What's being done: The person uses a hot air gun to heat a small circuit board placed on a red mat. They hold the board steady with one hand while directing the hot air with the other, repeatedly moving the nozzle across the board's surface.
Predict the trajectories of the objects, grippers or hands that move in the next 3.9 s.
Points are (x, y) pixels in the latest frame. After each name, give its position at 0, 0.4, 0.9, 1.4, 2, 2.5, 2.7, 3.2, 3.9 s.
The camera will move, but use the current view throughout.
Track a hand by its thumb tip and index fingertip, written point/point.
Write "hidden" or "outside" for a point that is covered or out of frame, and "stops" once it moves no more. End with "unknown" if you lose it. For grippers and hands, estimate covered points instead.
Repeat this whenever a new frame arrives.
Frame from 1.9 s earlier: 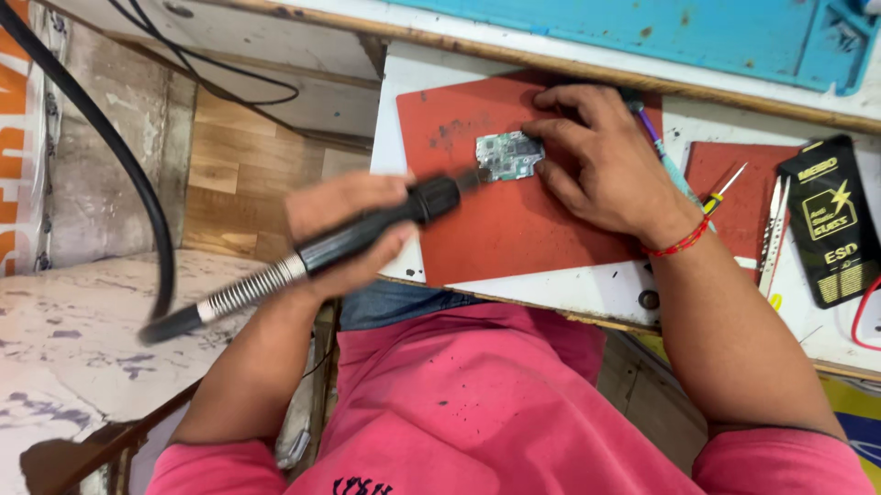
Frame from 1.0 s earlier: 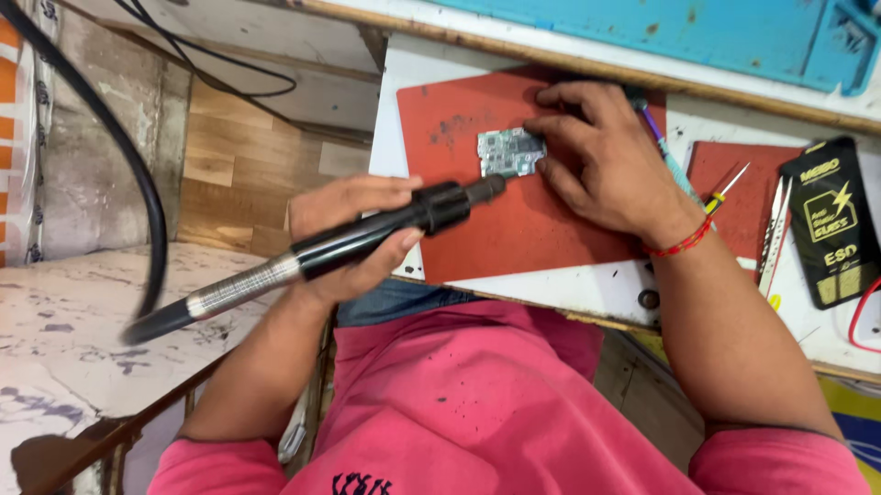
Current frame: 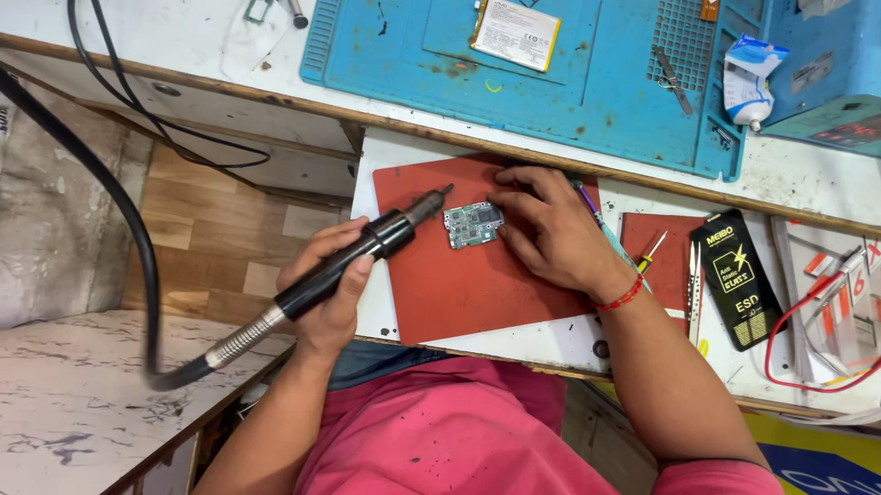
black hot air gun: (330, 276) (339, 297) (337, 281) (332, 282) (333, 289) (337, 291) (328, 288) (332, 292) (320, 290)
left hand: (373, 270)/(363, 246) (388, 276)/(375, 252) (391, 274)/(374, 245) (387, 272)/(376, 247) (386, 267)/(373, 244) (393, 282)/(379, 256) (383, 273)/(370, 250) (389, 282)/(379, 259) (372, 273)/(363, 252)

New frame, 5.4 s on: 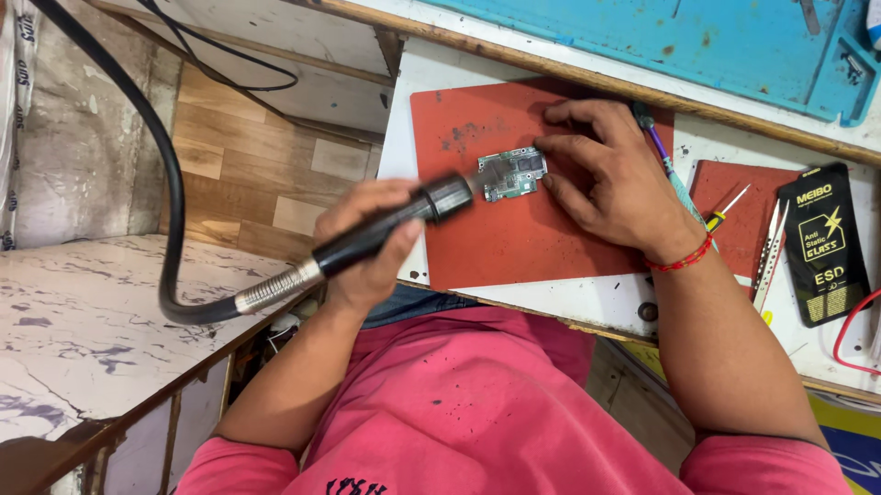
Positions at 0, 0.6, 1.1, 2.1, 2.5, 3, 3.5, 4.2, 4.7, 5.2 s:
black hot air gun: (365, 241) (383, 252) (363, 243) (347, 240) (343, 233) (360, 238) (382, 250) (360, 240) (352, 244) (357, 248)
left hand: (424, 227)/(406, 196) (428, 233)/(414, 202) (422, 226)/(405, 203) (404, 225)/(389, 202) (398, 217)/(384, 194) (420, 233)/(402, 202) (429, 238)/(418, 213) (420, 229)/(404, 201) (400, 216)/(382, 195) (396, 221)/(383, 200)
right hand: (552, 179)/(541, 143) (548, 176)/(539, 142) (547, 174)/(542, 137) (545, 186)/(535, 137) (547, 185)/(538, 136) (553, 174)/(541, 136) (552, 181)/(538, 142) (550, 181)/(536, 143) (533, 187)/(534, 134) (550, 173)/(542, 127)

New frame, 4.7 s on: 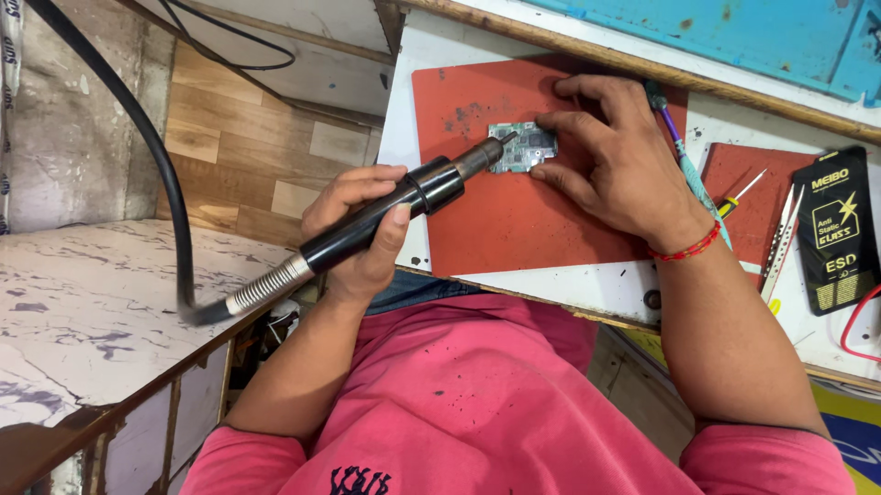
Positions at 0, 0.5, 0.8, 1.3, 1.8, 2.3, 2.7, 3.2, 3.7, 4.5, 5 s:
black hot air gun: (355, 232) (360, 236) (358, 229) (371, 221) (364, 222) (370, 225) (389, 234) (349, 227) (347, 216) (352, 235) (346, 224)
left hand: (405, 203)/(386, 182) (401, 209)/(387, 187) (410, 210)/(393, 187) (430, 217)/(412, 188) (422, 210)/(404, 183) (429, 219)/(413, 191) (438, 229)/(425, 201) (401, 207)/(388, 186) (405, 206)/(391, 184) (393, 203)/(379, 186) (388, 199)/(376, 183)
right hand: (541, 176)/(545, 120) (560, 161)/(553, 113) (560, 158)/(551, 118) (557, 167)/(546, 128) (556, 164)/(547, 128) (555, 162)/(548, 126) (557, 164)/(547, 126) (561, 157)/(555, 116) (550, 174)/(544, 120) stops

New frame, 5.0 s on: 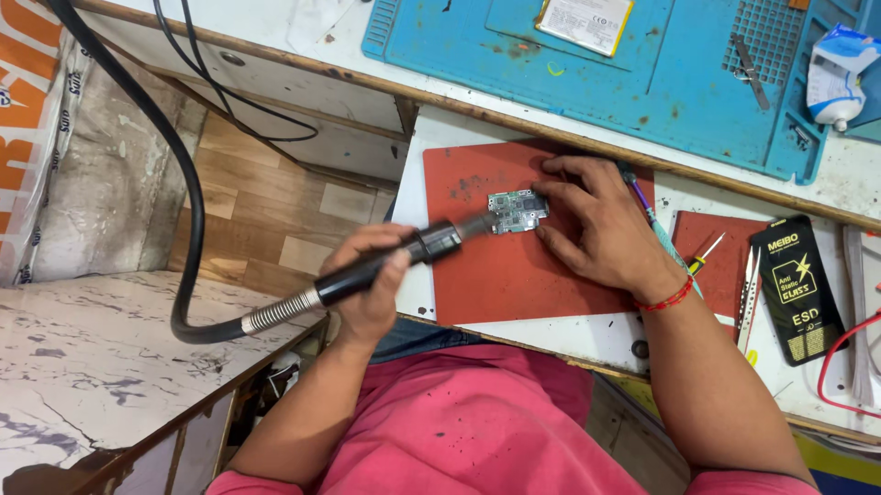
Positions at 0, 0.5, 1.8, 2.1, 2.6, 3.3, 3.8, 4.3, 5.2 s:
black hot air gun: (365, 274) (371, 261) (379, 274) (396, 287) (401, 286) (378, 282) (372, 291) (386, 287) (379, 256)
left hand: (402, 253)/(392, 238) (415, 247)/(405, 231) (429, 267)/(414, 246) (441, 279)/(426, 254) (446, 275)/(427, 250) (420, 266)/(406, 252) (413, 272)/(397, 254) (428, 270)/(413, 251) (427, 246)/(412, 225)

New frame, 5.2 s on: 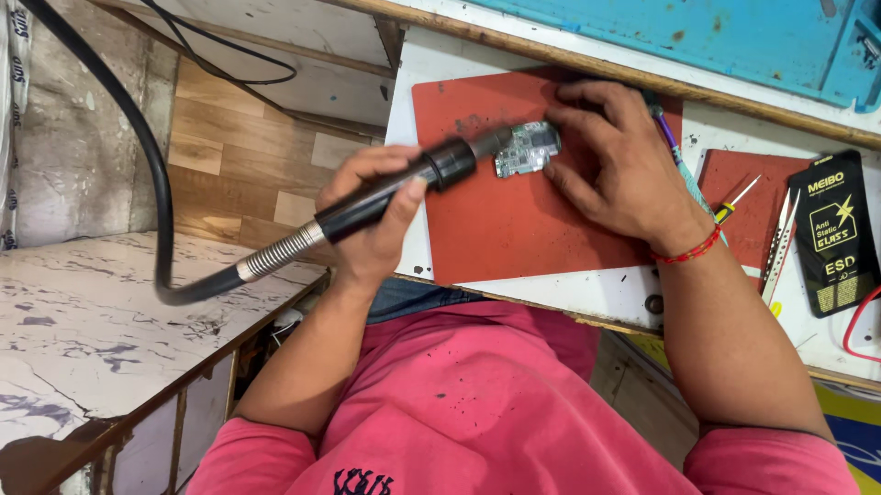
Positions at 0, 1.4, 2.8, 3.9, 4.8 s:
black hot air gun: (369, 206) (369, 211) (370, 207) (384, 228) (375, 215)
left hand: (424, 192)/(405, 169) (421, 196)/(403, 178) (423, 191)/(406, 173) (429, 215)/(419, 197) (421, 199)/(415, 186)
right hand: (553, 170)/(551, 111) (556, 160)/(547, 124) (560, 162)/(554, 119) (557, 184)/(554, 130) (559, 189)/(557, 133)

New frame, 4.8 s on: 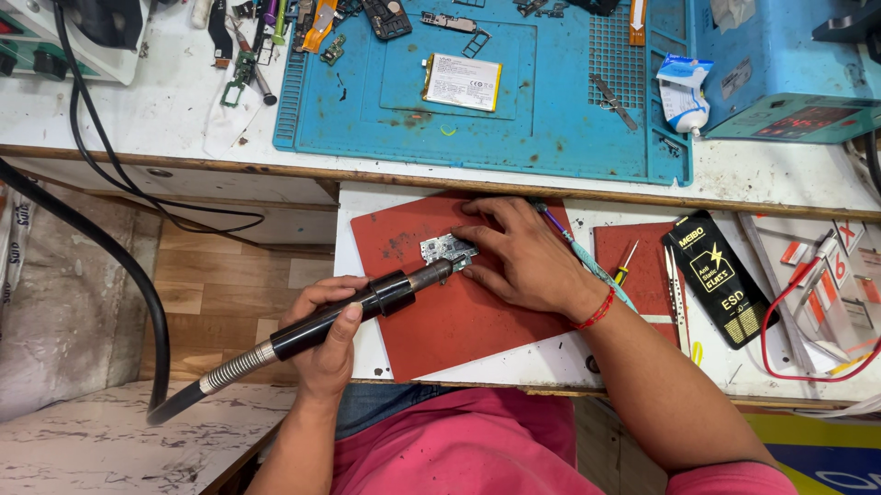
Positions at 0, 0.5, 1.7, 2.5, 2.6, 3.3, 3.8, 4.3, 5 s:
black hot air gun: (317, 327) (300, 329) (313, 325) (321, 328) (317, 332) (324, 334) (320, 340) (334, 340) (326, 334)
left hand: (355, 306)/(350, 295) (333, 305)/(336, 285) (349, 303)/(353, 286) (357, 305)/(356, 289) (353, 311)/(352, 294) (364, 315)/(357, 297) (353, 310)/(347, 297) (370, 313)/(364, 289) (362, 308)/(353, 289)
right hand: (472, 274)/(458, 232) (472, 273)/(459, 232) (474, 275)/(460, 234) (481, 271)/(462, 230) (482, 270)/(460, 231) (482, 255)/(462, 226) stops

